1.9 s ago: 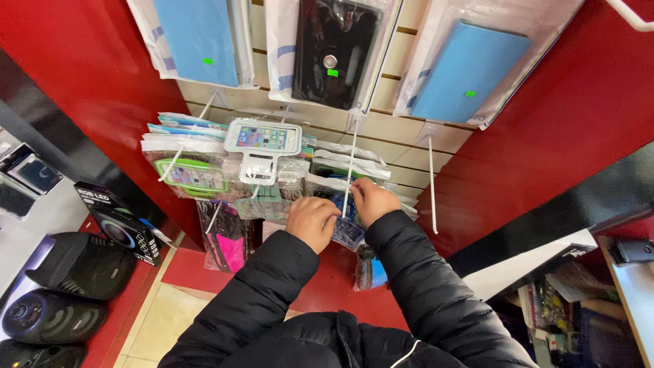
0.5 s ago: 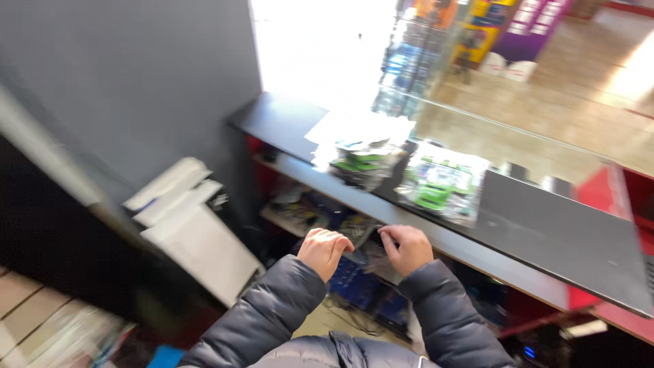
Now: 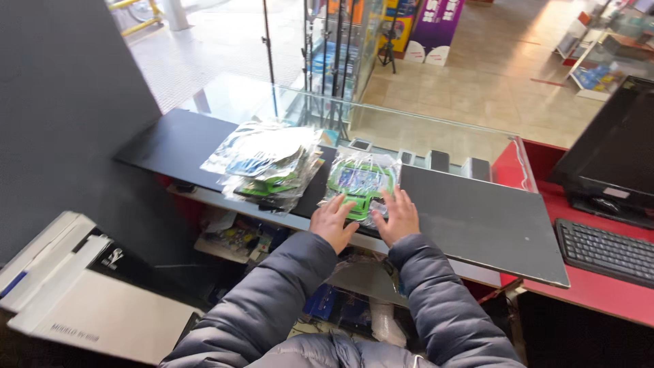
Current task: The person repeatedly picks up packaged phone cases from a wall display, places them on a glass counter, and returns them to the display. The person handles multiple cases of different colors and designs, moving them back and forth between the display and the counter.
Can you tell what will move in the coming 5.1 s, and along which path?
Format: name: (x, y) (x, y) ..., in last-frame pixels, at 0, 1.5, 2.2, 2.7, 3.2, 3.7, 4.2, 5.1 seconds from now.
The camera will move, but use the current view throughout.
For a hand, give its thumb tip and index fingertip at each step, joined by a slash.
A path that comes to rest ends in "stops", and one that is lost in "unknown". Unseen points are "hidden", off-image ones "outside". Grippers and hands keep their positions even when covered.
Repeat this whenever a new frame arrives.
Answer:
green phone armband in clear bag: (362, 186) (373, 193) (327, 229) (208, 302) outside outside outside outside
left hand: (358, 228)/(353, 205) (348, 207)/(350, 205) (299, 228)/(295, 212) (172, 310)/(171, 297) outside outside outside outside
right hand: (373, 212)/(382, 190) (393, 216)/(401, 195) (367, 239)/(370, 228) (225, 253)/(216, 244) outside outside outside outside

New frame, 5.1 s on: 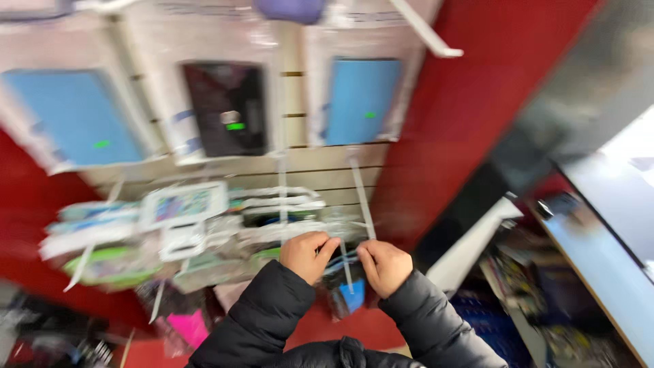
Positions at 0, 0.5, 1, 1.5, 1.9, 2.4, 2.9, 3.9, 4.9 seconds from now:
teal phone armband in clear bag: outside outside outside outside outside outside outside (501, 329) (286, 286)
left hand: (335, 237)/(325, 257) (517, 281)/(502, 292) outside outside outside outside outside (481, 298)/(482, 287) (277, 261)/(277, 261)
right hand: (358, 247)/(358, 252) (577, 325)/(566, 344) outside outside outside outside outside (489, 301)/(491, 299) (292, 262)/(290, 258)

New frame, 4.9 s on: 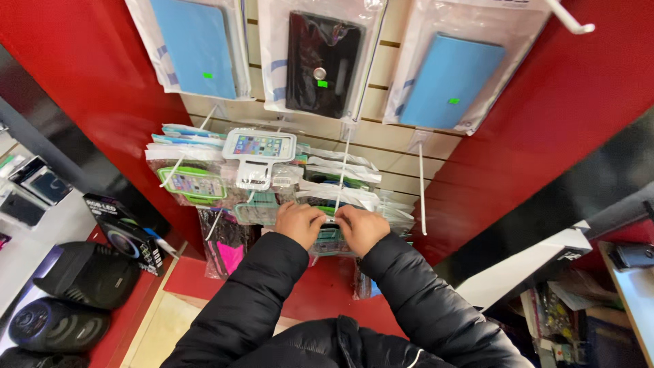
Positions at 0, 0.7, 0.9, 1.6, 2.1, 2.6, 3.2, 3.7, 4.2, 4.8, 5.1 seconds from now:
teal phone armband in clear bag: (329, 239) (334, 236) (336, 235) (322, 232) (313, 230) stops
light blue phone armband in clear bag: outside outside outside outside outside outside outside outside outside (596, 314) (487, 282)
left hand: (324, 217)/(324, 218) (325, 206)/(330, 204) (323, 202)/(330, 199) (381, 231)/(372, 239) (533, 303)/(554, 314) outside outside outside outside (586, 269)/(578, 262) (473, 252)/(460, 259)
right hand: (339, 221)/(338, 217) (344, 215)/(344, 213) (345, 204)/(345, 202) (410, 249)/(399, 243) (587, 354)/(572, 344) outside outside outside outside (614, 314)/(603, 300) (518, 280)/(525, 260)

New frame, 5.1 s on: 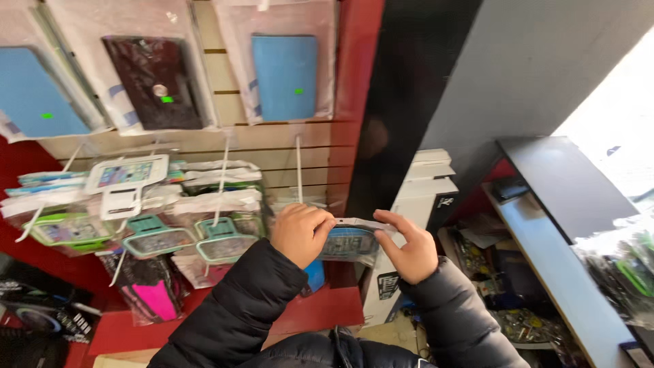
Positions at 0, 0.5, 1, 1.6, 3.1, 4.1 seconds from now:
light blue phone armband in clear bag: (349, 240) (301, 246) (302, 233) (299, 210) hidden hidden
green phone armband in clear bag: (628, 268) (628, 268) (628, 268) (628, 268) (628, 268) (652, 269)
left hand: (337, 218)/(330, 228) (298, 225)/(298, 231) (298, 215)/(297, 220) (289, 210)/(291, 203) (521, 267)/(491, 270) (628, 263)/(623, 234)
right hand: (377, 232)/(377, 212) (311, 223)/(309, 220) (310, 214)/(308, 214) (314, 204)/(305, 195) (601, 286)/(597, 279) outside

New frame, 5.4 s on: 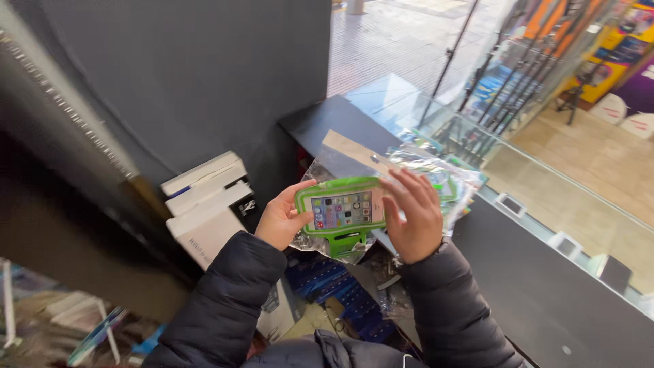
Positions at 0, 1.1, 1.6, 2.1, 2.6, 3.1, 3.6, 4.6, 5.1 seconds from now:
green phone armband in clear bag: (342, 208) outside (57, 352) (56, 325) (40, 302) stops
green phone armband in clear bag: (441, 186) (441, 186) (441, 186) (441, 186) (441, 186) (441, 186) (441, 186) (421, 189) (410, 188)
left hand: (318, 216)/(314, 176) (20, 364)/(20, 358) (6, 355)/(17, 345) outside outside (176, 274)/(187, 271) (367, 239)/(363, 240) (393, 184)/(387, 164) (376, 176)/(368, 155)
right hand: (384, 194)/(381, 179) (41, 348)/(39, 337) (51, 327)/(51, 322) (59, 288)/(65, 280) (38, 289)/(15, 284) (239, 265)/(234, 260) (414, 245)/(418, 233) (441, 212)/(448, 198) (441, 218)/(450, 197)

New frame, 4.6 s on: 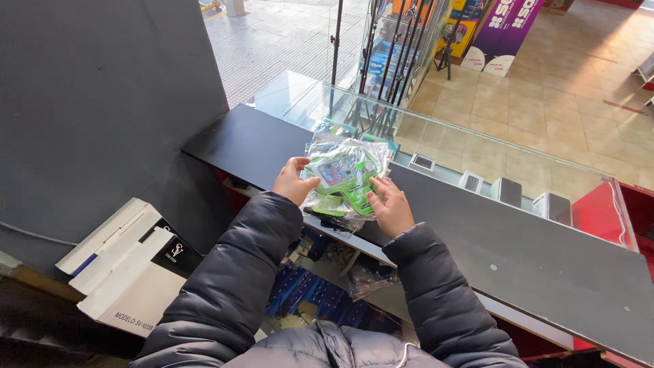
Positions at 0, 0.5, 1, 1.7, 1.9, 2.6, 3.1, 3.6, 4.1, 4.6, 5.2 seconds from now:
green phone armband in clear bag: (344, 177) (332, 181) (267, 238) outside outside outside outside outside outside outside hidden
left hand: (319, 181)/(307, 163) (298, 180)/(285, 162) (231, 251)/(220, 230) outside outside outside outside outside outside (290, 233)/(290, 236) (323, 197)/(307, 172)
right hand: (367, 193)/(370, 177) (367, 200)/(369, 179) (306, 238)/(320, 207) outside outside outside outside outside (205, 307)/(191, 309) (351, 223)/(349, 210) (361, 207)/(361, 197)

